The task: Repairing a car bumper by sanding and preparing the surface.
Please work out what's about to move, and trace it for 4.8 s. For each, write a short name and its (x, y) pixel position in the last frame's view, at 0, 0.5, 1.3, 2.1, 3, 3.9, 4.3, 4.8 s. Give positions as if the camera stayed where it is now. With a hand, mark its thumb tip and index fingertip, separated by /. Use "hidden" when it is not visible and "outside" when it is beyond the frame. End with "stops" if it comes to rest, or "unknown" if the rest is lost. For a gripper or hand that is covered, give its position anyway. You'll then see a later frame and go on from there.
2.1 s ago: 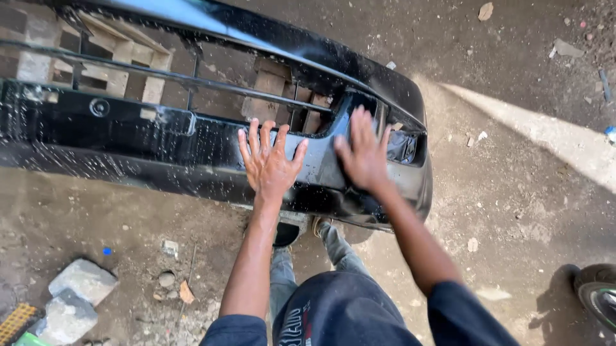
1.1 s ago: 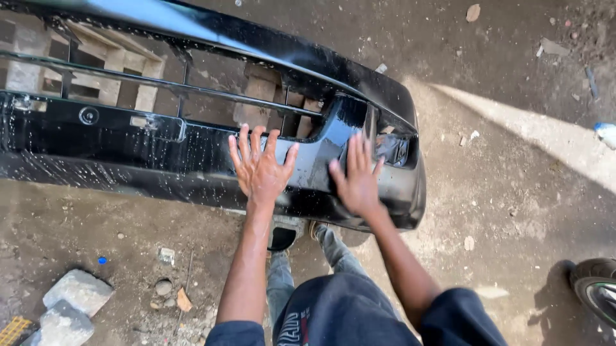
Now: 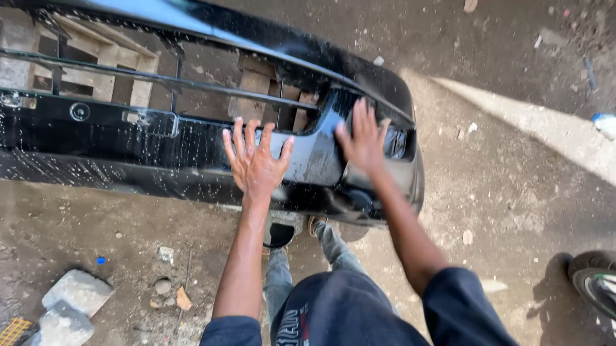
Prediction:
dark gray sandpaper sheet: hidden (332, 156) (328, 158) hidden (343, 110) (339, 110) (340, 105) (333, 131)
right hand: (337, 135)/(356, 109) (315, 161)/(334, 128) (310, 161)/(328, 127) (312, 156)/(330, 122) (319, 125)/(337, 94) (316, 127)/(337, 97) (316, 123)/(339, 94) (308, 150)/(330, 116)

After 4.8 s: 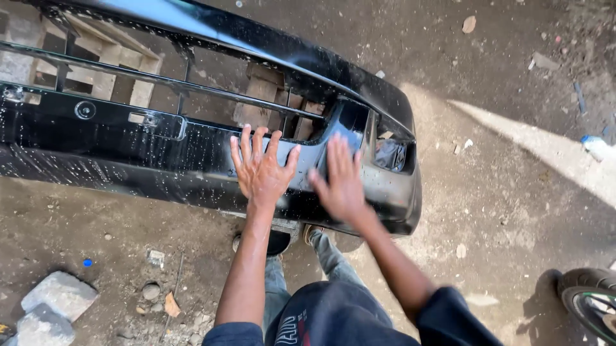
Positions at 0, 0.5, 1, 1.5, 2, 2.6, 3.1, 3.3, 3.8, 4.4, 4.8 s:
dark gray sandpaper sheet: (339, 145) (331, 170) (347, 143) (362, 117) hidden hidden (350, 116) (325, 172) (351, 149) (381, 123) (400, 106)
left hand: (297, 145)/(277, 132) (297, 146)/(277, 132) (297, 145)/(278, 131) (295, 145)/(276, 131) (295, 144)/(276, 131) (295, 142)/(275, 129) (295, 144)/(275, 130) (291, 141)/(273, 128) (290, 138)/(271, 126) (299, 134)/(280, 121) (310, 142)/(287, 122)
right hand: (314, 163)/(336, 130) (313, 179)/(334, 143) (323, 159)/(342, 125) (335, 138)/(357, 109) (335, 155)/(358, 126) (335, 151)/(357, 120) (326, 130)/(346, 101) (308, 180)/(327, 144) (322, 144)/(339, 111) (339, 150)/(355, 119) (407, 93)/(387, 88)

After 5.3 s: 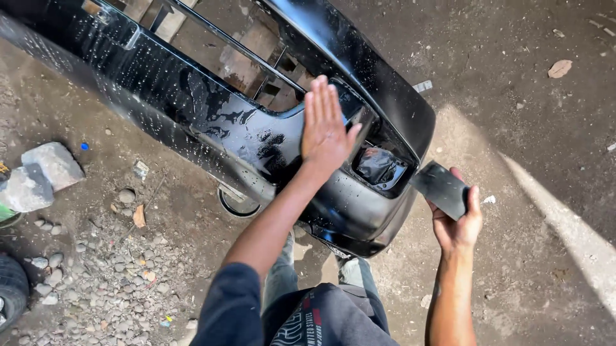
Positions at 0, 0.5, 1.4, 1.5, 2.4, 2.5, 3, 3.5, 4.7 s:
dark gray sandpaper sheet: (442, 189) (376, 169) (253, 143) (256, 153) (211, 117) (171, 99) (206, 113) (235, 122) (212, 119)
left hand: (359, 120)/(330, 84) (352, 177)/(368, 153) (268, 141)/(234, 115) (265, 144)/(237, 119) (247, 122)/(219, 93) (219, 100)/(186, 76) (239, 115)/(201, 84) (260, 121)/(233, 90) (249, 126)/(207, 94)
right hand: (476, 186)/(449, 169) (393, 171)/(392, 163) (307, 89)/(313, 86) (306, 88)/(312, 85) (307, 91)/(313, 88) (306, 90)/(312, 88) (306, 88)/(313, 87) (312, 91)/(317, 90) (320, 103)/(326, 101)

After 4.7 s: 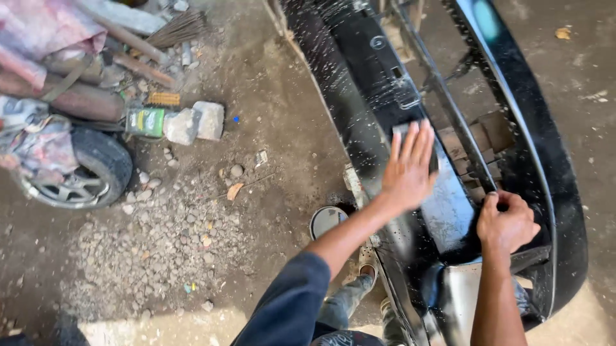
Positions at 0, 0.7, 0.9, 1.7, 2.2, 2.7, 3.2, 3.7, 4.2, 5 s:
dark gray sandpaper sheet: (414, 147) (431, 141) (425, 140) (429, 122) (441, 181) (436, 164) (428, 133) (446, 205) (402, 145) (403, 142)
left hand: (437, 172)/(429, 129) (451, 172)/(447, 128) (449, 179)/(451, 141) (443, 144)/(439, 108) (451, 195)/(453, 154) (460, 191)/(456, 152) (457, 157)/(447, 119) (461, 207)/(455, 166) (427, 171)/(419, 136) (431, 167)/(423, 134)

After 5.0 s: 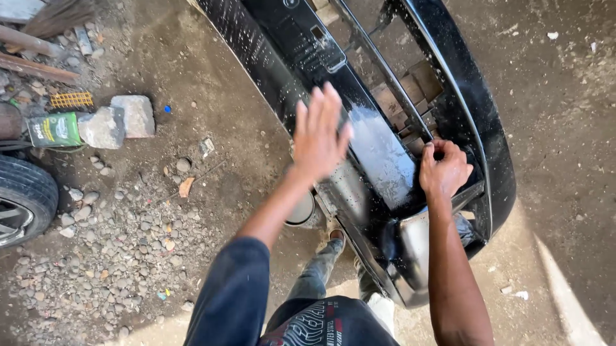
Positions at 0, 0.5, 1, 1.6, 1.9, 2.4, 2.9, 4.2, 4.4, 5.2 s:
dark gray sandpaper sheet: (322, 113) (338, 107) (380, 145) (361, 146) (351, 147) (340, 114) (332, 116) (329, 131) (363, 142) (373, 166)
left hand: (356, 133)/(340, 100) (374, 125)/(355, 87) (399, 156)/(388, 119) (340, 83)/(330, 65) (330, 68)/(313, 41) (328, 63)/(313, 37) (326, 60)/(311, 36) (331, 70)/(314, 47) (328, 64)/(312, 45) (326, 60)/(314, 46)
right hand: (428, 145)/(432, 146) (424, 146)/(428, 146) (426, 141)/(433, 139) (394, 174)/(405, 161) (334, 166)/(350, 127) (325, 139)/(340, 101) (319, 141)/(329, 105) (319, 155)/(323, 112) (341, 158)/(354, 123) (349, 172)/(365, 138)

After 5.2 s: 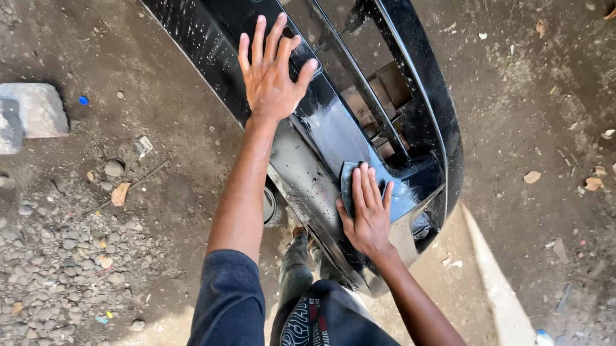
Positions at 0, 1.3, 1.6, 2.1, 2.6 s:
dark gray sandpaper sheet: (359, 187) (388, 205) (364, 158) (360, 192) (358, 215)
left hand: (312, 63)/(297, 42) (326, 64)/(299, 38) (325, 66)/(299, 40) stops
right hand: (333, 192)/(352, 157) (364, 207)/(389, 180) (341, 179)/(365, 146) (337, 200)/(360, 169) (334, 221)/(355, 189)

